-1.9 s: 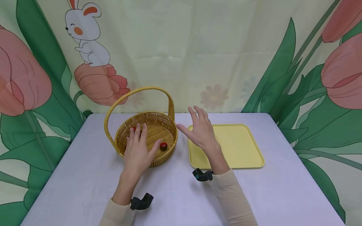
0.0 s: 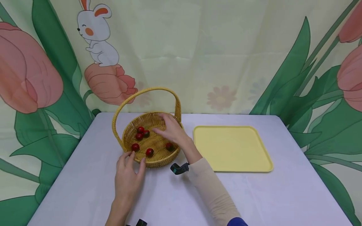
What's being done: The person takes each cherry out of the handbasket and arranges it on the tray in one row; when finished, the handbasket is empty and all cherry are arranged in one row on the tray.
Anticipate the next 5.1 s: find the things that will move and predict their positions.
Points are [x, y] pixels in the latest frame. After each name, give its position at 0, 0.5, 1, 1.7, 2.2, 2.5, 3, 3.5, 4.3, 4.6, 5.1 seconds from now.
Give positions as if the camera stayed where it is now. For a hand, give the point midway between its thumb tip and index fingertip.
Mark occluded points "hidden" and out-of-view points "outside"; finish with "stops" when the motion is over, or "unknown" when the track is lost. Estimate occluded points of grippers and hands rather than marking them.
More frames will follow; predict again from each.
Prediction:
red cherry: [149, 153] [149, 153] [149, 153] [149, 151] [149, 151] [148, 147] [151, 138] [159, 134] [181, 128] [188, 127] [195, 129]
right hand: [157, 123] [149, 130] [146, 142] [148, 151] [150, 153] [149, 149] [152, 140] [160, 136] [182, 129] [189, 127] [198, 130]

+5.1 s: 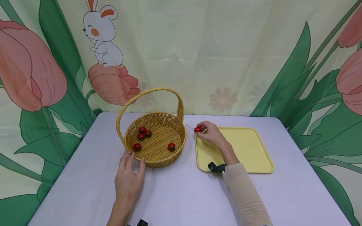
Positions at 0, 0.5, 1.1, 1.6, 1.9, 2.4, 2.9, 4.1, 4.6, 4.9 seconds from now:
right hand: [199, 130] [203, 131] [202, 131] [203, 127] [203, 125] [196, 124] [187, 125] [170, 129] [166, 135] [166, 139]

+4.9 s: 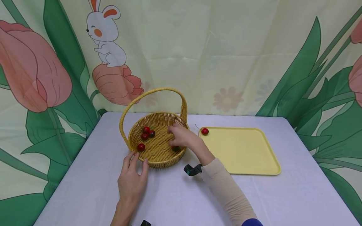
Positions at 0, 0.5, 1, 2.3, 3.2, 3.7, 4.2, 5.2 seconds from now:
red cherry: [175, 148] hidden hidden [163, 142] [163, 141] [161, 139] [163, 136] [177, 131]
right hand: [169, 139] [169, 143] [165, 146] [162, 143] [163, 144] [161, 143] [162, 138] [179, 132]

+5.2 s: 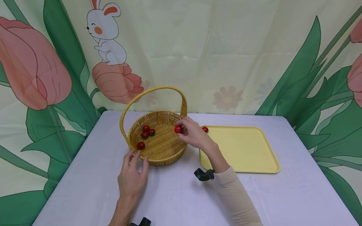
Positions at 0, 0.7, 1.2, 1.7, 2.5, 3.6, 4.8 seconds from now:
red cherry: [178, 129] [199, 124] [208, 124] [214, 126] [214, 130] stops
right hand: [179, 131] [200, 125] [210, 125] [215, 127] [216, 131] [216, 128] [208, 120]

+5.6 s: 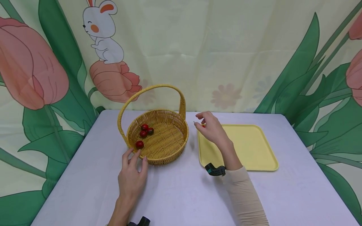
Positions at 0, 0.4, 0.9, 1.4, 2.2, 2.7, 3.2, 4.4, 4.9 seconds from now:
red cherry: [139, 144] [139, 144] [139, 144] [139, 144] [139, 144] [140, 145] [142, 147] [164, 134] [187, 123]
right hand: [197, 121] [191, 122] [180, 122] [162, 126] [141, 140] [140, 147] [141, 151] [163, 135] [187, 125]

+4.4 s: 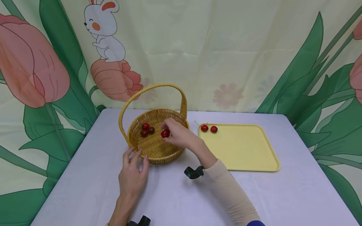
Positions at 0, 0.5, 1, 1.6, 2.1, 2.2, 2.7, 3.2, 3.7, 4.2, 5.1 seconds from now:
red cherry: [165, 134] [189, 123] [210, 121] [221, 125] [222, 128] stops
right hand: [164, 134] [189, 125] [210, 122] [223, 125] [224, 128] [224, 128] [224, 125] [222, 121] [216, 119] [209, 121] [179, 121]

